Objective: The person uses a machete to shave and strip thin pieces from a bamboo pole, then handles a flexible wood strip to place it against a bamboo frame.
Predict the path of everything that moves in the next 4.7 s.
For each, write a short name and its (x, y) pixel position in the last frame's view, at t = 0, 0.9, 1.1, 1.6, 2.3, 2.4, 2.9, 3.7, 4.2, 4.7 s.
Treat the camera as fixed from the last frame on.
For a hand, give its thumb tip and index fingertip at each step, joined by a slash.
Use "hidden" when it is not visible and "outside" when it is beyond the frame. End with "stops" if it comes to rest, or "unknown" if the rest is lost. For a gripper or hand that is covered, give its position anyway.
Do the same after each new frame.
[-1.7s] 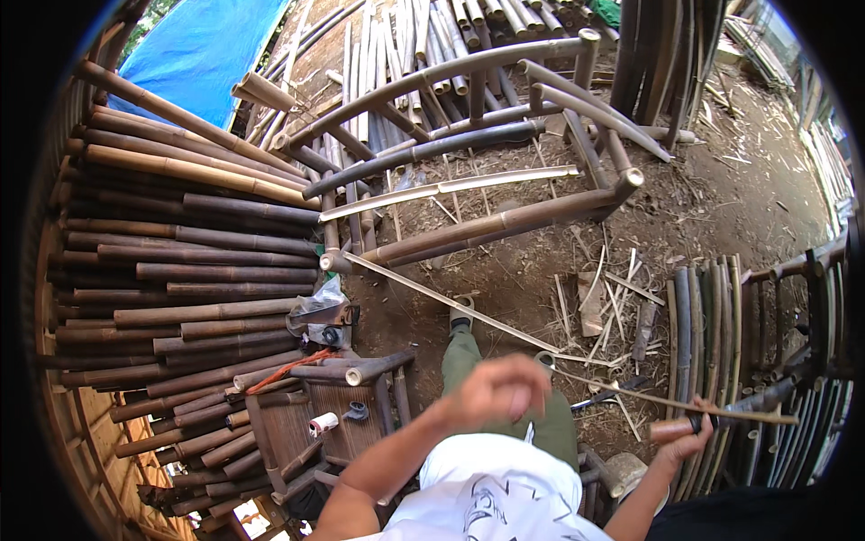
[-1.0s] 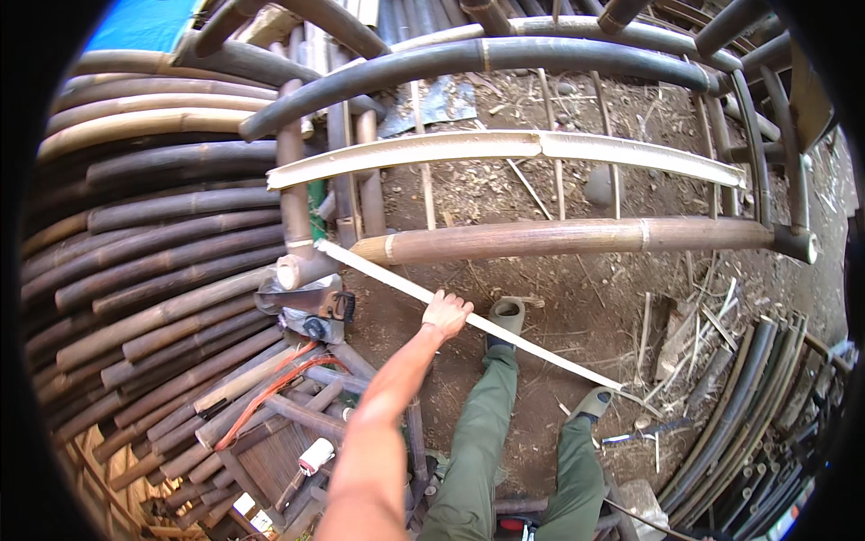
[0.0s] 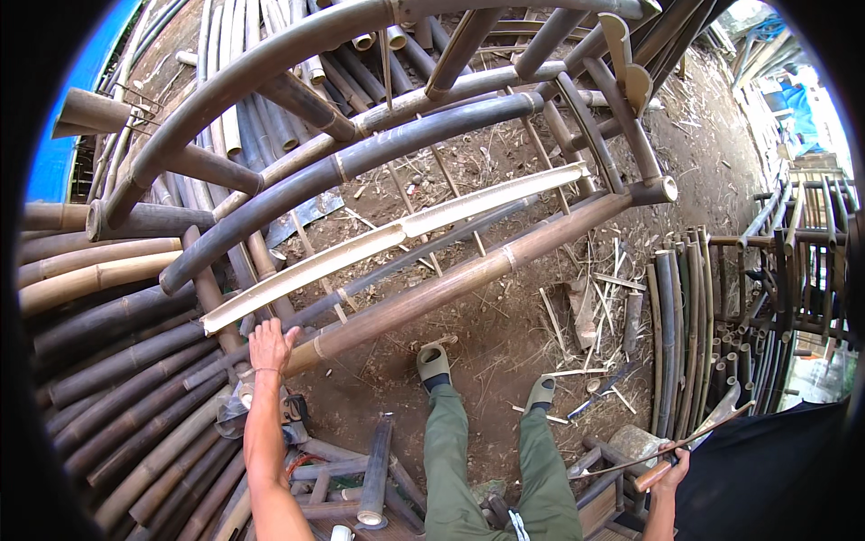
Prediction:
machete with wooden handle: (693, 440) (767, 396) (761, 435) (759, 528) (755, 532) (754, 532) (748, 527) (731, 499) (716, 509) (626, 436)
long bamboo strip with dark skin and pale face: (660, 454) hidden (748, 493) (743, 525) (744, 532) (744, 532) hidden (770, 434) (754, 504) (750, 504)
right hand: (679, 449)/(675, 443) (731, 461)/(737, 435) (738, 481)/(745, 453) outside/(745, 532) outside/(744, 535) outside/(743, 534) outside/(744, 518) (726, 516)/(724, 500) outside/(695, 518) (618, 486)/(612, 474)

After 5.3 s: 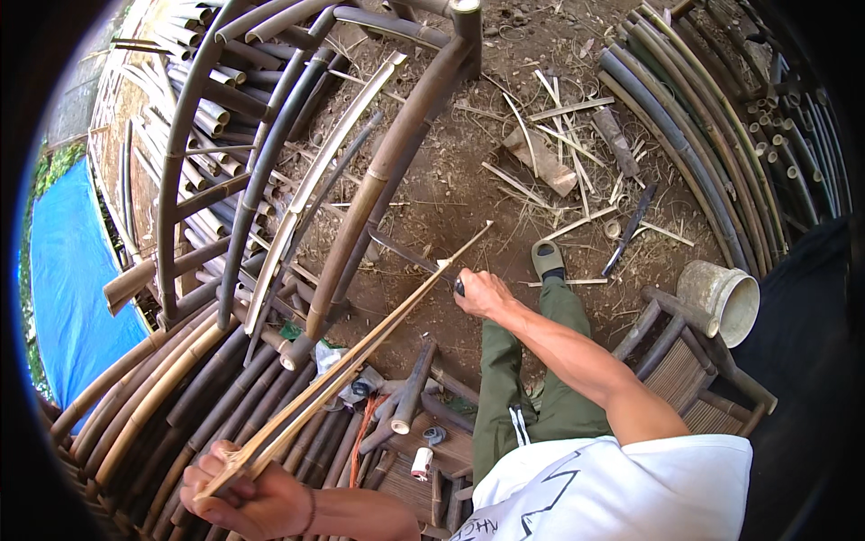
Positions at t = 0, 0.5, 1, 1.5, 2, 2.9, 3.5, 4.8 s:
machete with wooden handle: (430, 265) (417, 215) (440, 206) (487, 252) (545, 206) (497, 119) (515, 212) (571, 424)
long bamboo strip with dark skin and pale face: (362, 357) (301, 225) (339, 184) (369, 265) (379, 309) (458, 166) (431, 262) (370, 458)
thin pale bamboo offcut strip: (345, 360) (301, 190) (388, 125) (358, 318) (373, 326) (343, 160) (304, 242) (307, 248)
left hand: (194, 506)/(219, 499) (363, 212)/(351, 202) (379, 150)/(379, 155) (345, 273)/(348, 267) (187, 525)/(191, 511) (151, 194)/(182, 218) (301, 240)/(303, 225) (395, 538)/(419, 490)
right hand: (462, 295)/(469, 287) (444, 244)/(448, 236) (461, 205)/(463, 195) (499, 277)/(506, 278) (566, 253)/(572, 252) (462, 126)/(450, 138) (533, 178)/(525, 182) (634, 484)/(658, 437)

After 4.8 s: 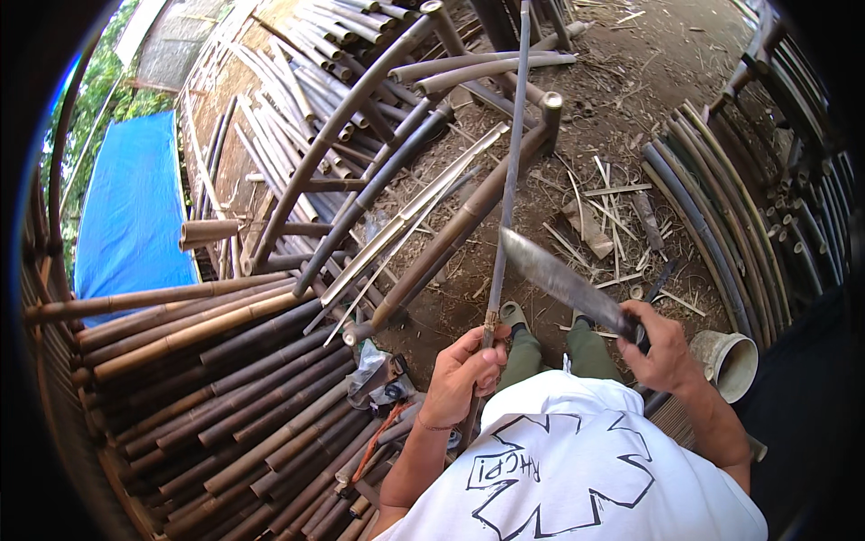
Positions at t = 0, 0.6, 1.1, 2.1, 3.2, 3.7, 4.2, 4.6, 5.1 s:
machete with wooden handle: (584, 295) (464, 393) (470, 351) (549, 242) hidden (593, 315) (630, 270) (610, 275) (635, 283)
long bamboo strip with dark skin and pale face: (496, 291) (388, 350) (367, 351) (521, 281) hidden hidden (510, 269) (497, 220) (633, 185)
thin pale bamboo offcut strip: (392, 253) (392, 253) (392, 253) (392, 253) (409, 254) (454, 244) (564, 150) stops
left hand: (492, 349)/(506, 331) (392, 408)/(406, 383) (377, 407)/(391, 375) (470, 373)/(465, 364) (432, 223)/(427, 218) (422, 253)/(421, 250) (430, 238)/(401, 216) (282, 153)/(322, 151) (619, 148)/(610, 163)
right hand: (620, 343)/(627, 312) (487, 420)/(512, 389) (489, 394)/(485, 405) (533, 250)/(539, 251) (640, 342)/(640, 348) (580, 299)/(590, 296) (619, 248)/(617, 254) (612, 253)/(608, 263) (628, 292)/(624, 293)

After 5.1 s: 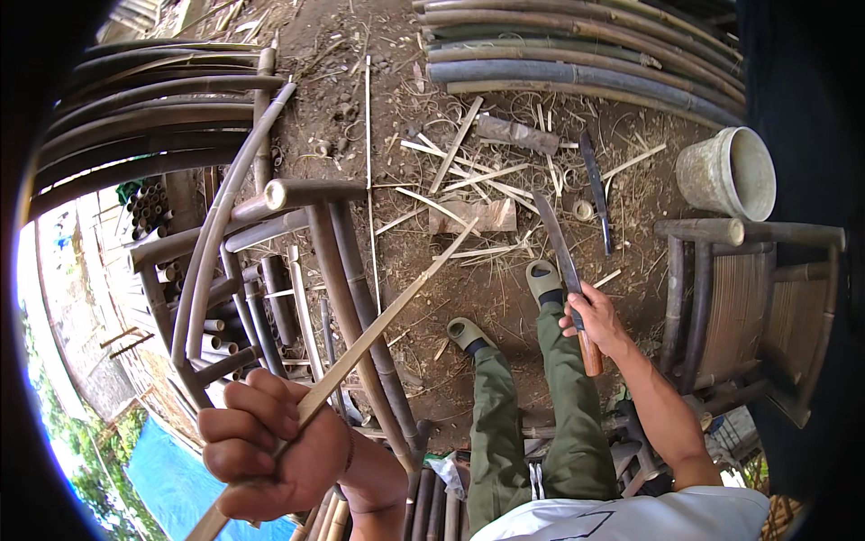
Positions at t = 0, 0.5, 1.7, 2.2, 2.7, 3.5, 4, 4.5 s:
machete with wooden handle: (568, 270) (454, 280) (492, 242) (476, 248) (502, 234) (445, 316) (308, 513) (181, 156)
long bamboo strip with dark skin and pale face: (362, 345) (445, 285) (443, 266) (440, 268) (445, 259) (383, 421) (344, 522) (342, 499)
left hand: (222, 516)/(268, 458) (360, 476)/(386, 417) (395, 371)/(398, 355) (380, 369)/(398, 345) (377, 342)/(390, 324) (403, 540)/outside outside outside
right hand: (569, 295)/(565, 297) (482, 312)/(494, 308) (505, 255)/(513, 257) (500, 256)/(507, 257) (515, 246)/(519, 250) (486, 387)/(518, 294) (311, 519)/(317, 487) (168, 253)/(243, 224)

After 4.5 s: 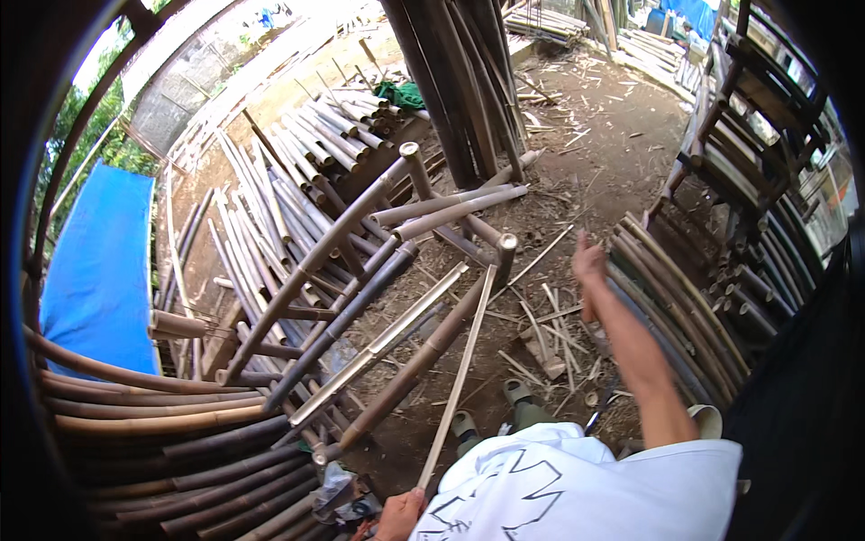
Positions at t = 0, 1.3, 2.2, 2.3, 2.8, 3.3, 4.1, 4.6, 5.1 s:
machete with wooden handle: (589, 237) (432, 370) (506, 215) (526, 193) (626, 188) (442, 378) (433, 318) (467, 211) (434, 340)
long bamboo strip with dark skin and pale face: (459, 379) (427, 351) (466, 359) (477, 351) (482, 347) (443, 328) (434, 378) (470, 386) (415, 446)
left hand: (425, 488)/(430, 502) (433, 403)/(430, 388) (436, 482)/(435, 469) (427, 499)/(428, 488) (401, 509)/(405, 504) (438, 392)/(444, 373) (447, 484)/(445, 462) outside (429, 511)/(438, 485)
right hand: (557, 241)/(565, 262) (448, 373)/(468, 353) (518, 235)/(542, 240) (533, 218)/(554, 225) (600, 175)/(604, 189) (468, 376)/(485, 354) (456, 327)/(476, 312) (487, 232)/(501, 230) (461, 357)/(476, 339)

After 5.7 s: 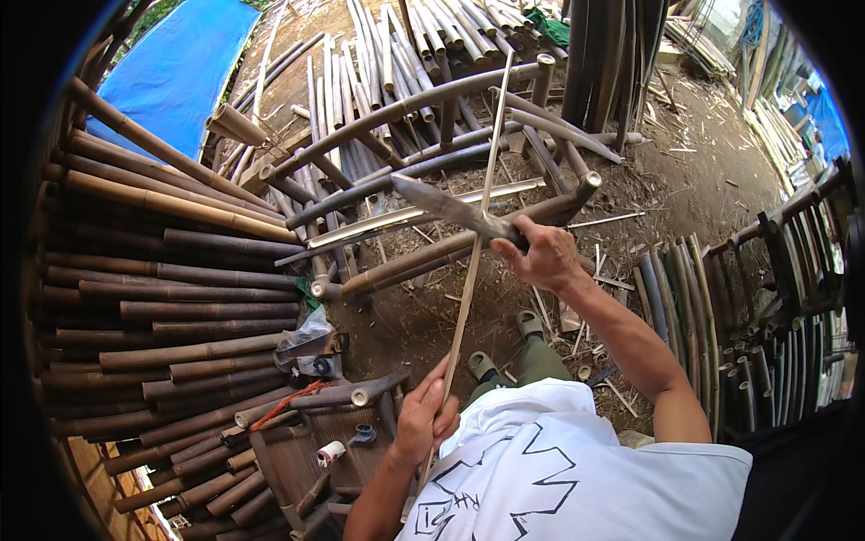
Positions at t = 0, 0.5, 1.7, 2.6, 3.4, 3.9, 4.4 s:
machete with wooden handle: (473, 219) (613, 95) (568, 132) (533, 218) (553, 182) (555, 195) (635, 126)
long bamboo strip with dark skin and pale face: (465, 308) (526, 293) (545, 251) (376, 246) (531, 259) (544, 252) (556, 270)
left hand: (435, 383)/(454, 359) (433, 484)/(446, 468) (515, 373)/(518, 354) (450, 246)/(441, 234) (524, 292)/(529, 287) (528, 318)/(529, 309) (476, 423)/(477, 414)
right hand: (494, 243)/(520, 238) (617, 109)/(616, 131) (583, 157)/(592, 169) (533, 241)/(533, 251) (563, 210)/(576, 217) (570, 215)/(587, 220) (636, 152)/(644, 164)

